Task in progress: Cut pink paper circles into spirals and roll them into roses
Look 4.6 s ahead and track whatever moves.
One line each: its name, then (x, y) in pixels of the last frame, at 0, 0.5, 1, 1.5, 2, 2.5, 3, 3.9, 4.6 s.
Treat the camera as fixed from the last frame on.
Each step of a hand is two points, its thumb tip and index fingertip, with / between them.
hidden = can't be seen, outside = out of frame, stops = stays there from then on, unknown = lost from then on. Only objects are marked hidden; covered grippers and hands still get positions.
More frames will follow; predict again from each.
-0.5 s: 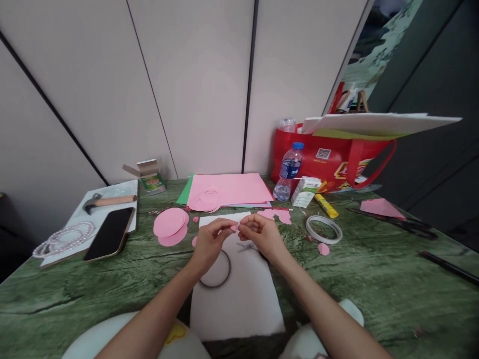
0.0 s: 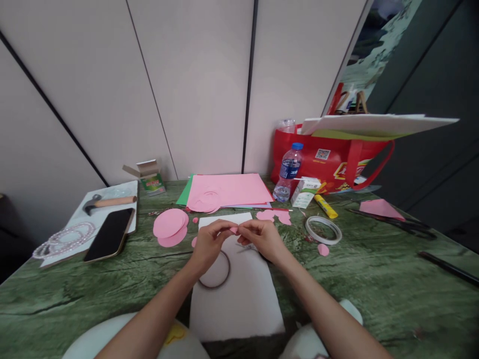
small rolled pink paper rose: (234, 229) (234, 231) (234, 231) (229, 225) (230, 225) (232, 227) (236, 229) (223, 229) (205, 218)
left hand: (233, 230)/(238, 230) (233, 231)/(239, 231) (235, 231)/(239, 229) (232, 227)/(232, 223) (231, 228)/(234, 223) (235, 230)/(236, 228) (238, 232)/(240, 232) (227, 228)/(227, 229) (202, 212)/(205, 215)
right hand: (236, 228)/(235, 232) (237, 230)/(236, 235) (236, 229)/(236, 236) (258, 223)/(257, 226) (240, 229)/(236, 226) (240, 230)/(234, 231) (240, 230)/(236, 228) (223, 233)/(218, 226) (217, 215)/(217, 215)

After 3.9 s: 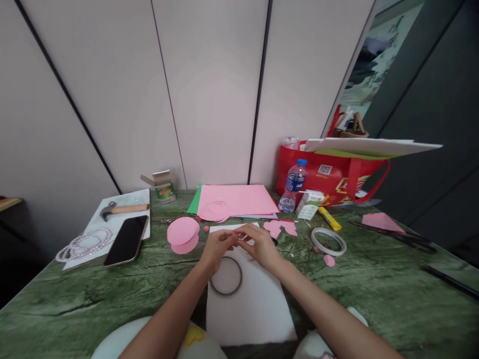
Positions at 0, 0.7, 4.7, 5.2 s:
small rolled pink paper rose: (237, 236) (219, 225) (231, 220) (231, 220)
left hand: (242, 236)/(241, 236) (217, 220)/(220, 223) (221, 210)/(221, 206) (221, 207)/(220, 202)
right hand: (238, 241)/(232, 234) (230, 223)/(229, 224) unknown

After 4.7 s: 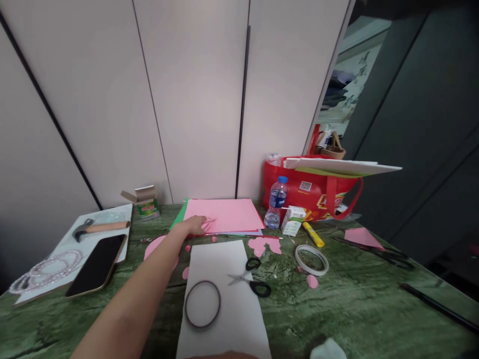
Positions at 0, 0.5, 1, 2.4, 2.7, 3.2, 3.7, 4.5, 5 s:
thin tape roll: (203, 304) (203, 304) (203, 304) (259, 248) (250, 245) (247, 253) stops
pink paper spiral: (208, 221) (208, 222) (203, 210) (222, 292) (220, 297) (221, 294) (217, 300) (221, 291) (221, 290)
stack of spiral-cut pink circles: (203, 228) (204, 228) (199, 224) (200, 323) (193, 329) stops
left hand: (206, 229)/(207, 224) (206, 224)/(206, 219) (191, 211)/(198, 202) (186, 322)/(212, 285) (193, 310)/(206, 272) (206, 300)/(211, 279) (212, 285)/(207, 288) (215, 273)/(213, 276) (216, 271)/(219, 267)

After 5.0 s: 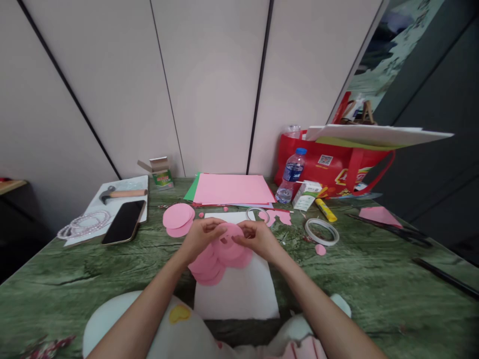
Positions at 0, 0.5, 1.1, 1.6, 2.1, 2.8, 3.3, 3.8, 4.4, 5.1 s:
pink paper spiral: (232, 244) (231, 246) (230, 248) (226, 250) (226, 251) (228, 252) (226, 252) stops
left hand: (228, 229)/(230, 227) (230, 229)/(232, 226) (228, 226)/(229, 229) (230, 228)/(230, 232) stops
right hand: (232, 239)/(232, 234) (233, 235)/(235, 231) (236, 227)/(233, 229) (232, 235)/(232, 231) (234, 232)/(232, 231) (233, 234)/(233, 232) (234, 230)/(232, 230) (235, 228)/(232, 228) (238, 225)/(236, 218) (239, 226)/(237, 219)

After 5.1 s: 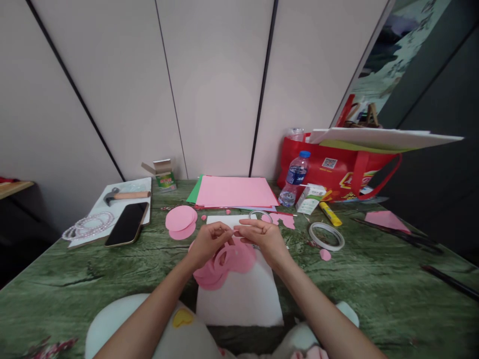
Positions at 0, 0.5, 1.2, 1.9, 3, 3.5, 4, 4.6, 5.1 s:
pink paper spiral: (225, 256) (225, 256) (226, 256) (228, 256) (237, 256) (237, 255) (239, 262) (233, 256) (238, 256)
left hand: (234, 232)/(232, 238) (236, 233)/(234, 240) (237, 234)/(235, 243) (237, 233)/(235, 243) (238, 235)/(237, 247) (232, 228)/(236, 234) unknown
right hand: (242, 229)/(240, 223) (241, 229)/(242, 221) (242, 229)/(242, 221) (242, 230)/(245, 220) (241, 234)/(244, 220) (243, 232)/(243, 221) (238, 247)/(236, 233) (250, 232)/(250, 219) (252, 224)/(254, 217)

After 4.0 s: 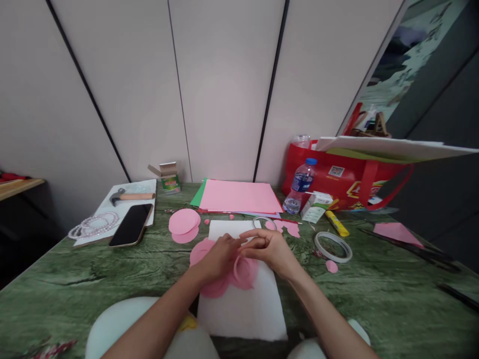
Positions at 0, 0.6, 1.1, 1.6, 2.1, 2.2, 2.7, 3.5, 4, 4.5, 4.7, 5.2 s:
right hand: (243, 253)/(241, 238) (256, 239)/(255, 225) (258, 231)/(259, 223) (249, 236)/(254, 227) (243, 240)/(250, 230) (241, 242)/(248, 230) (234, 256)/(240, 237) (237, 247)/(239, 241) (244, 240)/(235, 238) (249, 236)/(244, 238) (248, 235)/(247, 239) (246, 239)/(253, 240)

